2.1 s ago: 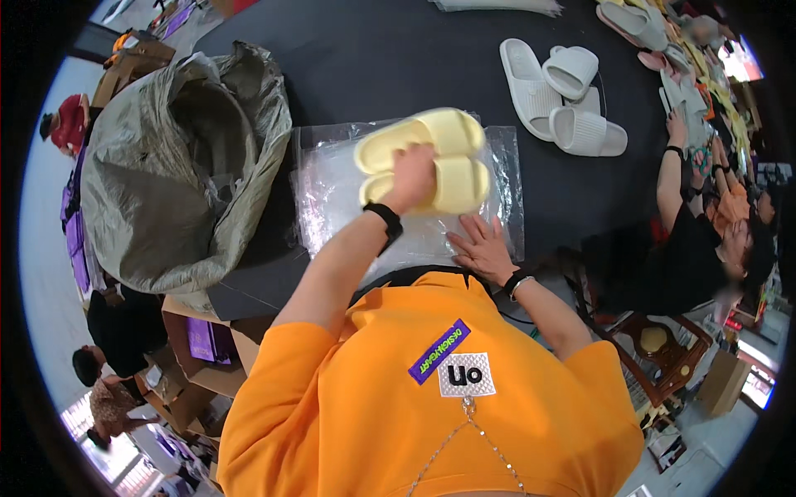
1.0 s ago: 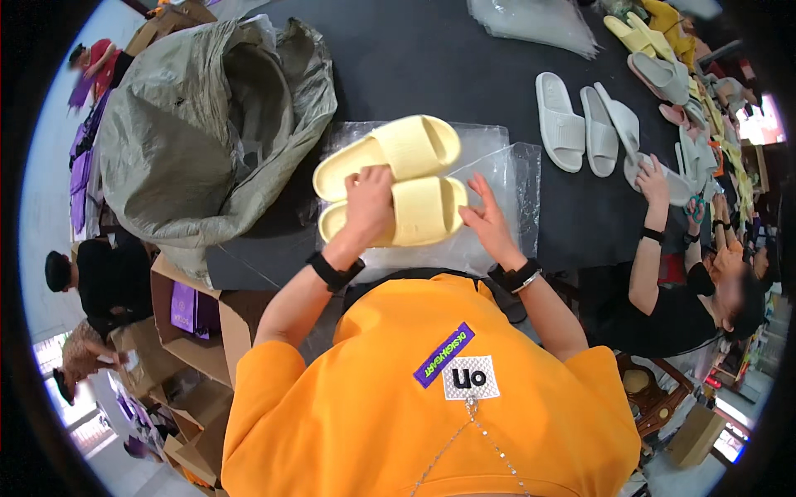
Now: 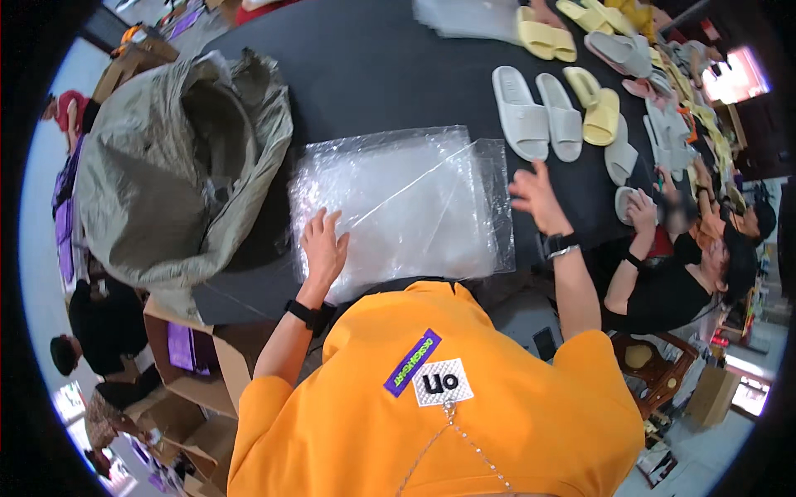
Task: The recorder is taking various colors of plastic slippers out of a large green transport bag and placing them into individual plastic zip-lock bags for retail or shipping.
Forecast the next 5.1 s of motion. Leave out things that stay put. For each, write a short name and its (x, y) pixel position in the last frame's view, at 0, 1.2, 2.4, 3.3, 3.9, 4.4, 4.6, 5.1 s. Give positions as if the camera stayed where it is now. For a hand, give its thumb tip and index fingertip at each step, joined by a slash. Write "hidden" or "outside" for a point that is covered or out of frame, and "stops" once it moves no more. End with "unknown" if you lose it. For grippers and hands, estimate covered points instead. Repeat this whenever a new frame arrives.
clear plastic bag: (433, 217) (452, 172) hidden hidden hidden hidden hidden hidden
stack of clear zip bags: (392, 211) (392, 211) (390, 214) (401, 222) (391, 227) (388, 209) (392, 206) (388, 211)
left hand: (344, 237)/(336, 213) (362, 234)/(355, 215) (321, 241)/(298, 225) (418, 172)/(406, 138) (398, 179)/(390, 165) (379, 160)/(378, 140) (374, 146)/(375, 112) (387, 283)/(382, 244)
right hand: (519, 177)/(533, 161) (595, 174)/(594, 157) (483, 215)/(480, 201) (479, 239)/(499, 221) (471, 229)/(484, 204) (469, 209)/(470, 200) (472, 202)/(471, 193) (477, 220)/(474, 209)

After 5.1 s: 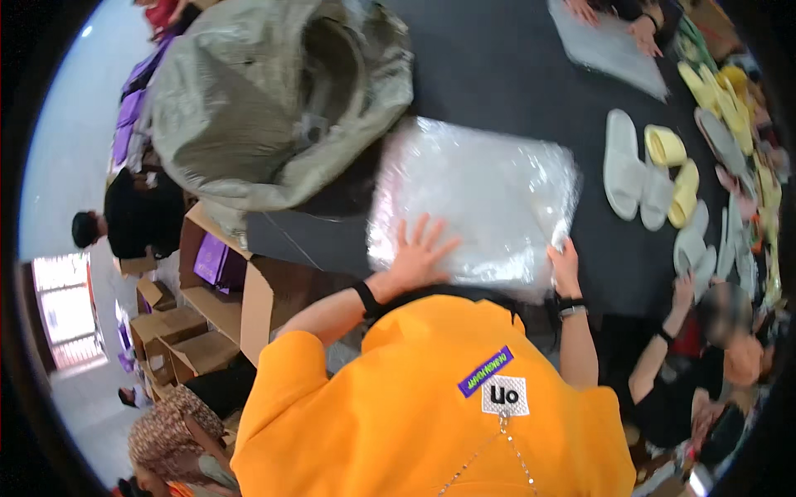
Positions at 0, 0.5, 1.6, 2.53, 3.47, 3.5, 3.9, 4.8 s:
stack of clear zip bags: (473, 209) (464, 210) (423, 211) stops
large green woven sack: (276, 102) (276, 102) (276, 102) (264, 86) (246, 101) stops
pair of white slippers: hidden hidden hidden (258, 97) (288, 98) (286, 95) (311, 88) (466, 169)
clear plastic bag: hidden hidden hidden (258, 102) (291, 100) (289, 97) (312, 77) (467, 165)
left hand: (446, 278)/(457, 239) (441, 286)/(456, 254) (340, 93)/(342, 82) (222, 95)/(215, 97) (270, 107)/(270, 89) (267, 104)/(267, 85) (298, 80)/(293, 38) (399, 183)/(401, 156)
right hand: (550, 250)/(552, 239) (554, 254)/(574, 237) (467, 242)/(472, 225) (416, 219)/(414, 209) (416, 226)/(415, 216) (417, 224)/(416, 214) (410, 185)/(428, 132) (509, 241)/(514, 221)

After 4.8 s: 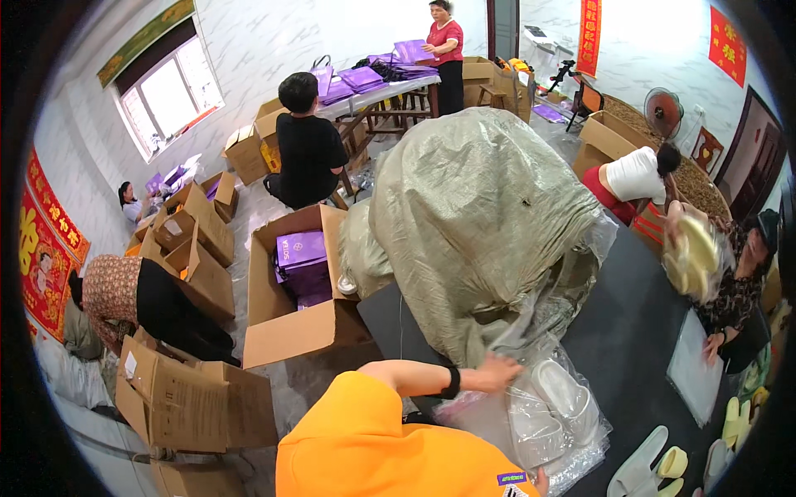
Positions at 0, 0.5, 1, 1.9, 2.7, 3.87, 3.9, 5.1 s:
pair of white slippers: (551, 410) (550, 413) (552, 414) (555, 426) stops
clear plastic bag: (553, 408) (551, 410) (553, 411) (554, 422) stops
left hand: (506, 384)/(524, 369) (454, 364)/(463, 359) (480, 368)/(496, 355) (502, 375)/(509, 368) (523, 388)/(523, 385) (506, 393)/(529, 381) (505, 394)/(528, 384) (534, 388)/(541, 406)
right hand: (527, 470)/(540, 459) (527, 472)/(544, 460) (547, 472)/(559, 467) (539, 486)/(546, 478) (530, 489)/(536, 483) (543, 479)/(557, 472) stops

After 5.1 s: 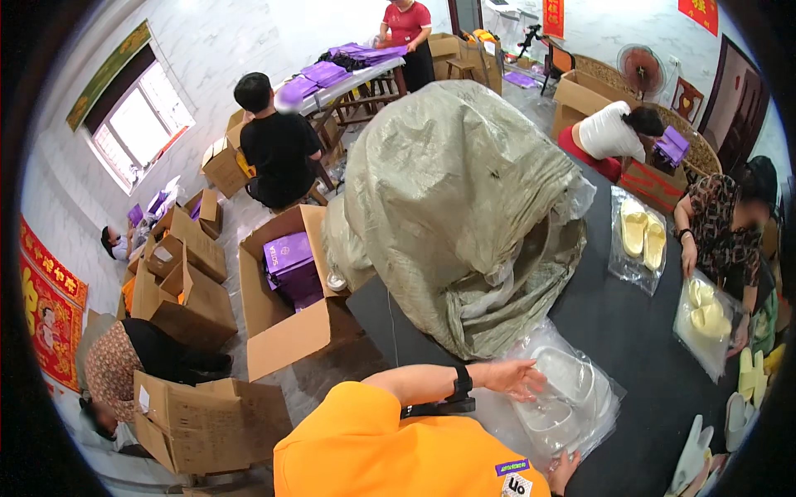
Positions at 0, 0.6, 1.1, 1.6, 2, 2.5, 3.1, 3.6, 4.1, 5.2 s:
pair of white slippers: (562, 400) (546, 400) (551, 391) (547, 390) (521, 391) (498, 301) (548, 378) (545, 368) (536, 398) (554, 414)
clear plastic bag: (562, 398) (556, 399) (565, 391) (568, 395) (551, 403) (552, 413) (544, 420) (544, 420) (544, 413) (557, 422)
left hand: (536, 362)/(546, 379) (520, 382)/(541, 375) (531, 389)/(555, 382) (543, 389)/(557, 387) (517, 394)/(530, 392) (487, 299)/(491, 293) (549, 384)/(556, 378) (545, 369)/(550, 361) (538, 406)/(543, 399) (547, 416)/(556, 412)
right hand: (563, 450)/(576, 444) (561, 452)/(566, 447) (563, 444)/(569, 438) (574, 448)/(573, 447) (573, 457)/(568, 458) (571, 473)/(574, 472) (544, 469)/(566, 454) (560, 450)/(571, 429) (548, 453)/(560, 444) (536, 475)/(536, 474)

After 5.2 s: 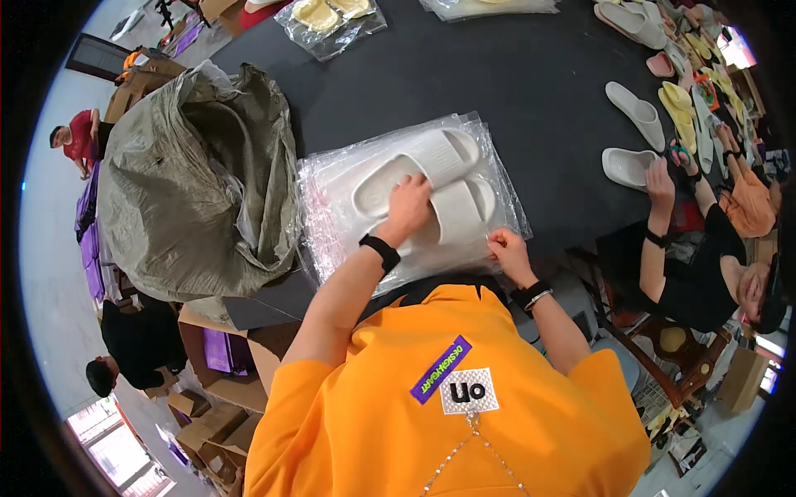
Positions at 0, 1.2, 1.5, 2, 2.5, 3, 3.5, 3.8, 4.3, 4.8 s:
pair of white slippers: (429, 190) (369, 196) (419, 206) (440, 204) (560, 107) (573, 98) stops
clear plastic bag: (417, 201) (437, 200) (439, 205) (448, 205) (547, 108) (563, 94) stops
left hand: (422, 200)/(426, 188) (358, 204)/(359, 192) (405, 214)/(410, 204) (413, 218)/(421, 213) (411, 251)/(409, 221) (400, 204)/(383, 173) (363, 175)/(362, 160) (247, 155)/(218, 143) (191, 221)/(179, 212) (190, 205)/(185, 213)
right hand: (491, 242)/(490, 241) (502, 236)/(499, 230) (495, 233)/(501, 221) (472, 220)/(473, 202) (588, 143)/(612, 136) (509, 176)/(523, 149) (457, 227)/(451, 195) (431, 254)/(412, 219) (404, 201)/(401, 167) (408, 202)/(400, 170)

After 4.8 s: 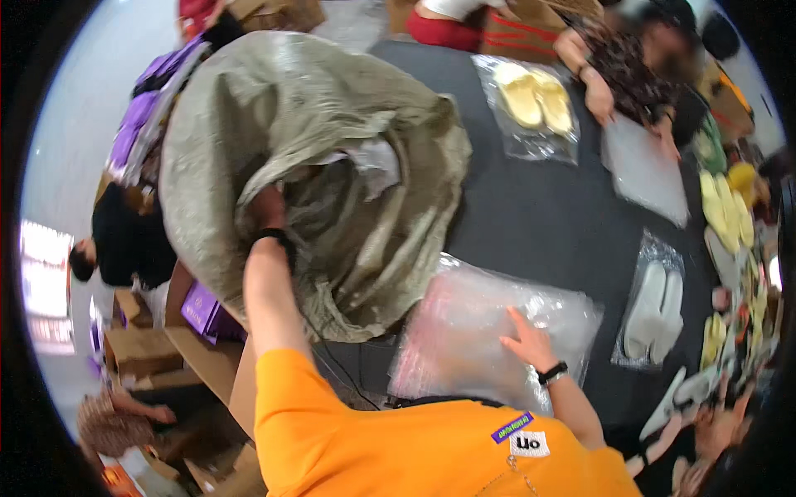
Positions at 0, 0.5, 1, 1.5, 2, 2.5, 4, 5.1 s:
large green woven sack: (311, 180) (321, 195) stops
pair of black slippers: hidden (356, 186) (516, 331) (503, 324) (502, 321) (498, 322) (516, 328) (360, 274)
clear plastic bag: hidden (357, 177) (509, 328) (494, 326) (496, 321) (489, 320) (503, 328) (505, 339)
left hand: (279, 184)/(268, 186) (307, 224)/(304, 214) (436, 379)/(455, 368) (406, 316)/(402, 299) (403, 308)/(395, 294) (397, 331)/(393, 321) (502, 343)/(515, 321) (360, 294)/(353, 269)
right hand: (505, 342)/(513, 309) (503, 324)/(509, 300) (582, 315)/(559, 312) (552, 339)/(556, 326) (542, 323)/(550, 313) (541, 327)/(549, 316) (563, 359)/(566, 346) (566, 387)/(571, 376)

